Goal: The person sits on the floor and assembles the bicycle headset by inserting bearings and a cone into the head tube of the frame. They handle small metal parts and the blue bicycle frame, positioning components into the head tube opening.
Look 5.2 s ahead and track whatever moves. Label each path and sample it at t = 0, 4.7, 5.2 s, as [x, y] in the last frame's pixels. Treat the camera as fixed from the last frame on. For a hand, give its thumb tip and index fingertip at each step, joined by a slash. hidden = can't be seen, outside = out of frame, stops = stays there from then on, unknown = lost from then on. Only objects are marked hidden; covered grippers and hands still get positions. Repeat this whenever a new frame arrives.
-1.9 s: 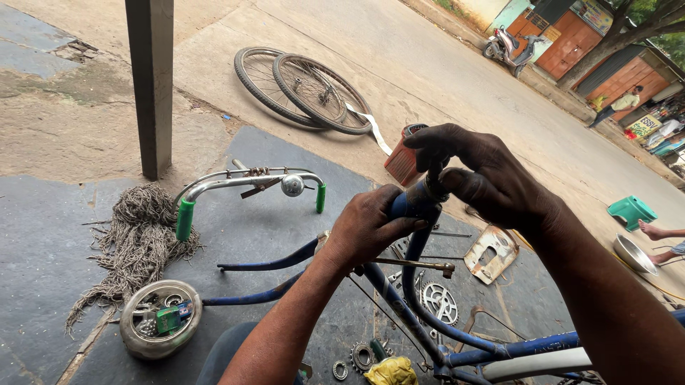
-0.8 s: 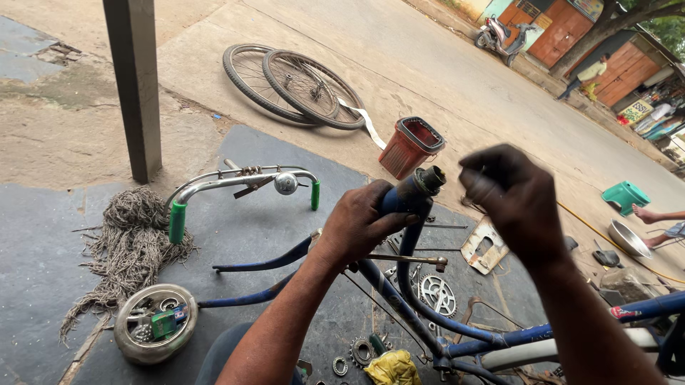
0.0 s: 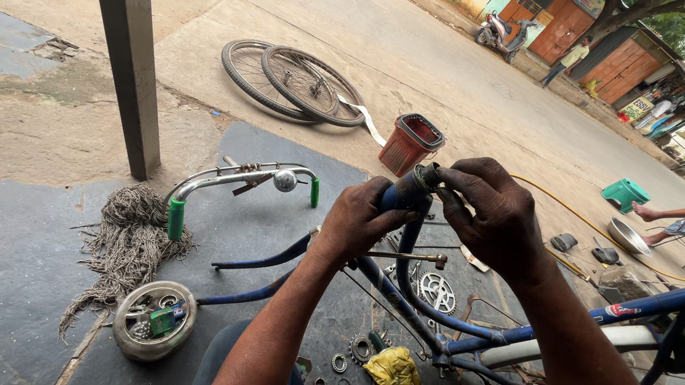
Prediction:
round metal headset cone: [339, 363] [334, 353] [361, 352]
right hand: [442, 193]/[441, 172] [339, 359]/[332, 325] [373, 343]/[365, 342]

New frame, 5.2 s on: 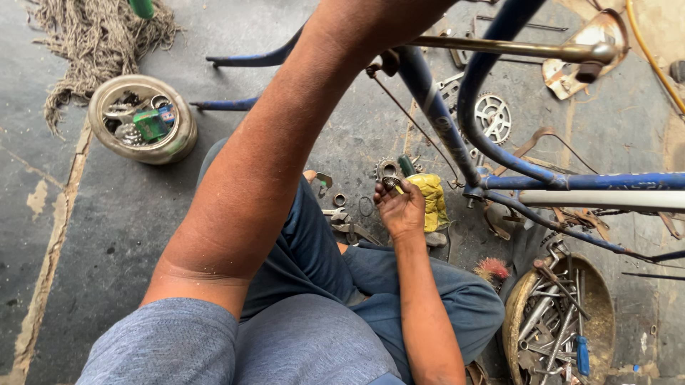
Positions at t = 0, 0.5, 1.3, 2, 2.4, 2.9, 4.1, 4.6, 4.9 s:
round metal headset cone: [390, 184] [428, 193] outside outside outside outside outside outside outside
right hand: [405, 183]/[396, 179] [448, 202]/[433, 188] outside unknown

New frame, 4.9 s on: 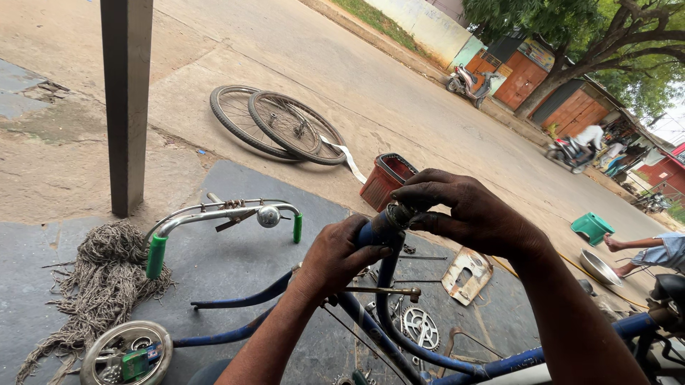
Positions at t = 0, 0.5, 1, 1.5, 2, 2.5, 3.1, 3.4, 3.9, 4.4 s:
right hand: [411, 225]/[392, 196] [419, 227]/[394, 202] [415, 227]/[394, 201] [412, 223]/[396, 184] [414, 206]/[403, 186] [410, 223]/[393, 192] [418, 228]/[393, 198] [408, 217]/[395, 193] [398, 207]/[410, 207] [414, 225]/[403, 190]

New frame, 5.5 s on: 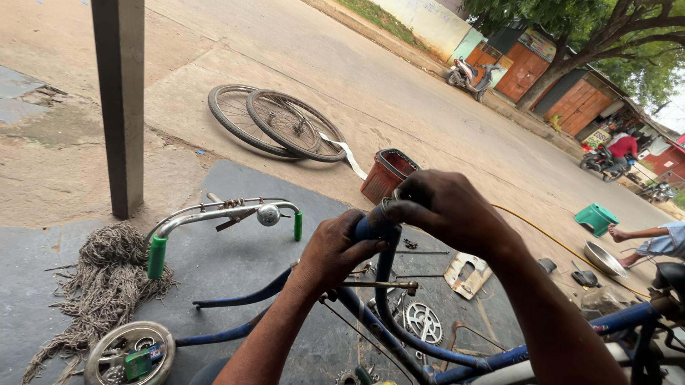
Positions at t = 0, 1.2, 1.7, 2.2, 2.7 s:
right hand: [388, 208]/[404, 201] [391, 191]/[400, 193] [394, 214]/[392, 185] [386, 202]/[403, 205] [391, 198]/[410, 207]

